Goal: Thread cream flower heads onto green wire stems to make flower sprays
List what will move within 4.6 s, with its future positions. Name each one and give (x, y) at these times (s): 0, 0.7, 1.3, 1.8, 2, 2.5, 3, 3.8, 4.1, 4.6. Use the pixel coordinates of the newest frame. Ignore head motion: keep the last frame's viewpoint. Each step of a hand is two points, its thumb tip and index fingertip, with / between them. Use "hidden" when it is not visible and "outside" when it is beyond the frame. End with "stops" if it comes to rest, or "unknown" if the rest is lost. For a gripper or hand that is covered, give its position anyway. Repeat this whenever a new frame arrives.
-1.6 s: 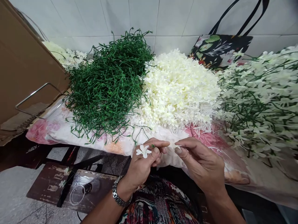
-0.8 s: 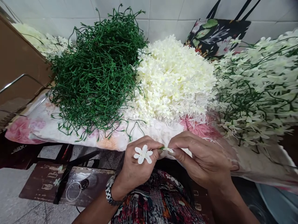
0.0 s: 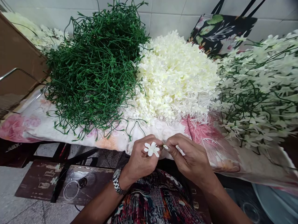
green wire stem with a cream flower: (156, 148) (151, 144) (154, 144) (156, 142) (156, 142) (154, 143) (155, 146) (153, 141) (153, 140) (150, 138)
cream flower head: (165, 147) (162, 144) (163, 143) (162, 142) (162, 142) (164, 142) (164, 145) (160, 140) stops
left hand: (157, 149)/(164, 152) (156, 145)/(160, 150) (155, 143)/(161, 149) (154, 143)/(160, 145) (154, 143)/(160, 147) (157, 145)/(162, 148) (156, 146)/(163, 149) (154, 141)/(160, 144) (156, 140)/(160, 144) (156, 140)/(158, 142)
right hand: (169, 145)/(167, 150) (165, 147)/(162, 143) (169, 144)/(165, 146) (166, 141)/(164, 144) (166, 140)/(164, 144) (167, 141)/(166, 145) (169, 144)/(167, 147) (163, 141)/(160, 142) (164, 140)/(162, 142) (167, 140)/(165, 139)

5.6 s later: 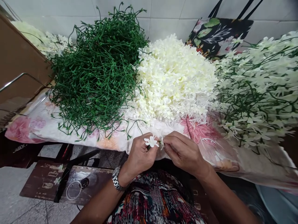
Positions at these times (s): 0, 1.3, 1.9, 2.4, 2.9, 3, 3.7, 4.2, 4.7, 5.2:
green wire stem with a cream flower: (156, 142) (153, 141) (154, 139) outside hidden hidden hidden hidden hidden hidden
cream flower head: (162, 143) (161, 144) (161, 141) outside hidden hidden hidden hidden hidden hidden
green wire stem: (136, 123) (136, 123) (136, 123) (136, 123) (136, 123) (136, 123) (145, 124) (161, 143) (156, 136) (151, 129)
left hand: (156, 142)/(158, 151) (155, 143)/(144, 154) (156, 143)/(151, 152) (162, 146)/(168, 140) (134, 133)/(141, 133) (126, 130)/(134, 130) (131, 132)/(139, 127) (150, 144)/(164, 135) (155, 113)/(163, 112) (159, 120)/(162, 123)
right hand: (167, 143)/(163, 146) (168, 144)/(164, 148) (166, 141)/(162, 145) outside unknown

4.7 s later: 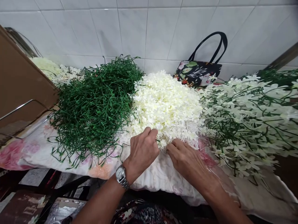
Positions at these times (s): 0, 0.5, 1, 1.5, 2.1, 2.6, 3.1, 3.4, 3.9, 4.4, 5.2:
green wire stem: (150, 166) (145, 158) (139, 179) (138, 183) (136, 189) (135, 183) (146, 187) (147, 183) (153, 181) (152, 178) (148, 174)
cream flower head: hidden (154, 147) (154, 169) (153, 170) (153, 172) (152, 174) (159, 172) (162, 179) (157, 180) (157, 177) (152, 172)
left hand: (149, 140)/(157, 138) (152, 149)/(155, 151) (157, 169)/(151, 167) (154, 168)/(149, 167) (153, 172)/(150, 170) (152, 172)/(150, 173) (154, 175)/(156, 173) (150, 174)/(158, 180) (153, 179)/(160, 186) (151, 178)/(154, 191) (149, 173)/(148, 188)
right hand: (175, 149)/(171, 156) (176, 159)/(169, 156) (167, 169)/(169, 169) (159, 172)/(158, 172) (159, 176)/(156, 177) (158, 178)/(154, 174) (165, 172)/(163, 177) (170, 176)/(169, 181) (164, 179)/(163, 185) (163, 177)/(161, 181) (156, 171)/(155, 175)

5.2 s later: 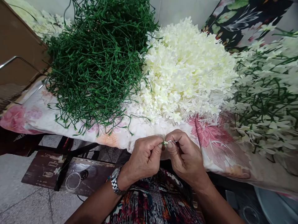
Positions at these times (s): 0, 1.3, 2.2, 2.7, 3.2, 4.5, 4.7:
green wire stem: (161, 144) (163, 144) (163, 144) (164, 148) (164, 149) (157, 158) (153, 144)
cream flower head: (165, 142) (167, 145) (167, 144) (168, 148) (169, 147) (147, 160) (140, 147)
left hand: (161, 144)/(159, 156) (160, 145)/(157, 158) (163, 145)/(158, 157) (164, 146)/(162, 159) (164, 147)/(161, 160) (172, 161)/(173, 154) (162, 142)/(163, 147)
right hand: (169, 141)/(168, 146) (174, 145)/(169, 148) (173, 144)/(169, 147) (176, 148)/(173, 151) (176, 146)/(171, 151) (174, 159)/(163, 162) (179, 144)/(169, 138)

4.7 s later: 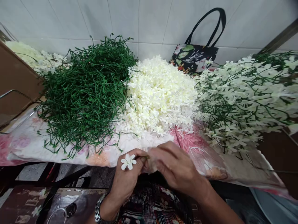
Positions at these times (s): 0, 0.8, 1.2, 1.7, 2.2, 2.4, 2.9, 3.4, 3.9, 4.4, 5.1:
green wire stem: (140, 158) (152, 145) (136, 140) (140, 140) (137, 142) (137, 145) (142, 152) (140, 156) (141, 157) (141, 158) (154, 160)
cream flower head: (129, 162) (155, 143) (128, 139) (134, 141) (130, 143) (129, 146) (134, 152) (133, 156) (135, 157) (134, 160) (142, 164)
cream flower head: hidden hidden (149, 138) (152, 145) (149, 147) (148, 150) (155, 155) (153, 156) (156, 157) (165, 152) (162, 157)
left hand: (147, 155)/(149, 159) (148, 148)/(159, 141) (148, 141)/(144, 140) (154, 145)/(147, 142) (152, 148)/(147, 146) (148, 151)/(146, 149) (156, 155)/(152, 157) (154, 154)/(152, 156) (155, 155)/(154, 157) (152, 152)/(152, 153) (156, 160)/(164, 160)
right hand: (160, 154)/(151, 150) (164, 140)/(161, 145) (161, 136)/(156, 136) (178, 134)/(174, 136) (175, 137)/(172, 138) (176, 137)/(175, 141) (162, 158)/(161, 158) (159, 158)/(154, 159) (158, 159)/(156, 153) (169, 150)/(168, 153) (166, 155)/(164, 160)

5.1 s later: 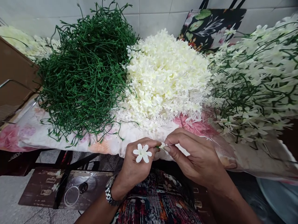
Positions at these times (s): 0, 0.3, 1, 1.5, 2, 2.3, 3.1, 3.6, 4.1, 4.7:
green wire stem: (155, 149) (155, 149) (153, 145) (152, 143) (149, 144) (151, 146) (153, 143) stops
cream flower head: (142, 153) (144, 153) (146, 147) (147, 145) (141, 145) (143, 146) (147, 145) (148, 143) stops
cream flower head: (163, 147) (162, 146) (160, 143) (157, 141) (157, 143) (158, 145) (157, 142) (156, 143) (160, 144) (157, 143)
left hand: (157, 149)/(166, 150) (155, 150)/(164, 152) (154, 146)/(157, 151) (152, 144)/(153, 155) (154, 145)/(155, 147) (154, 147)/(158, 148) (153, 145)/(155, 155) (153, 144)/(155, 153) (153, 144)/(154, 154) (153, 142)/(150, 153)
right hand: (168, 144)/(166, 150) (168, 145)/(165, 151) (163, 143)/(163, 148) (160, 141)/(159, 146) (162, 146)/(160, 140) (167, 147)/(161, 145) (161, 141)/(158, 145) (161, 142)/(158, 146) (164, 142)/(163, 145) (161, 141)/(159, 146)

